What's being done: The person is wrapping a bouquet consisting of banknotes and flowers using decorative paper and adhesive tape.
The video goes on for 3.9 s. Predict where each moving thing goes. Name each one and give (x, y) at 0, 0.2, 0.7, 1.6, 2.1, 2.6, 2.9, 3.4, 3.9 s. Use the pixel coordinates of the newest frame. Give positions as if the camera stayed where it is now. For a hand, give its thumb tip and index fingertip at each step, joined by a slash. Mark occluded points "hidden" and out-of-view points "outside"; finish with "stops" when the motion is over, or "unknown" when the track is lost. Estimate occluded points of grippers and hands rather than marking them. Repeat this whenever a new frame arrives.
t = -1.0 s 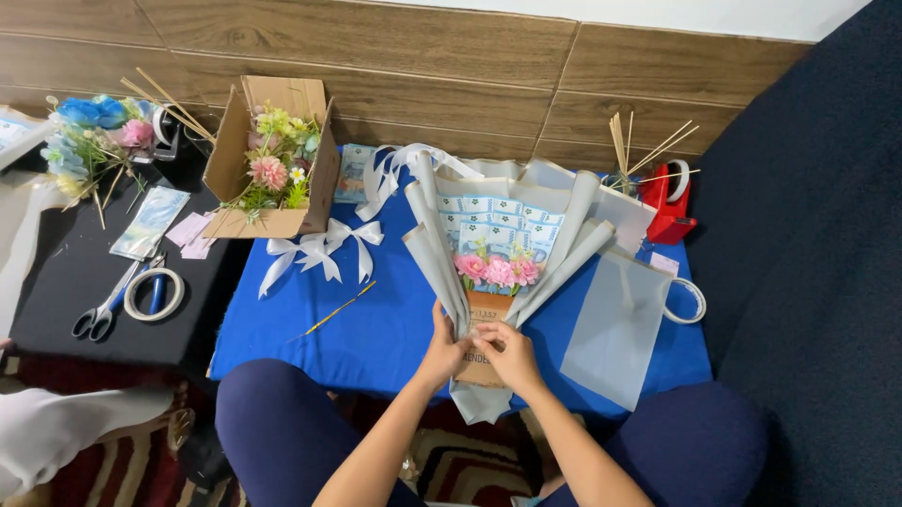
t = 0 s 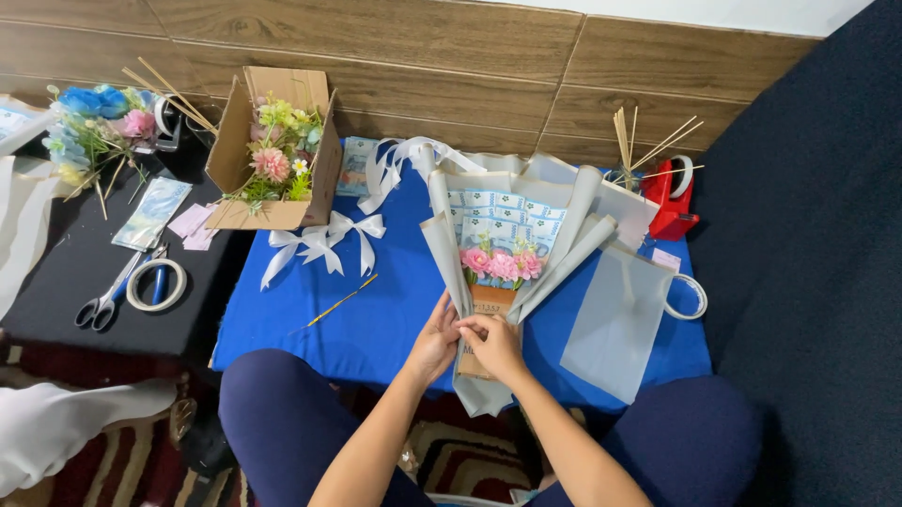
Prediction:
rolled gray wrapping paper cone: (450, 265) (448, 263) (434, 263) (435, 266) (435, 267) (439, 265) (437, 272) (433, 286) (432, 287)
left hand: (465, 334)/(450, 283) (464, 334)/(450, 280) (465, 325)/(447, 273) (473, 322)/(447, 274) (476, 323)/(450, 272) (476, 321)/(453, 275) (473, 324)/(450, 286) (476, 351)/(477, 333) (485, 351)/(477, 332)
right hand: (460, 332)/(457, 326) (467, 332)/(467, 320) (461, 337)/(468, 319) (466, 332)/(473, 315) (469, 330)/(479, 308) (471, 330)/(485, 302) (475, 333)/(494, 301) (475, 333)/(486, 318) (481, 330)/(487, 317)

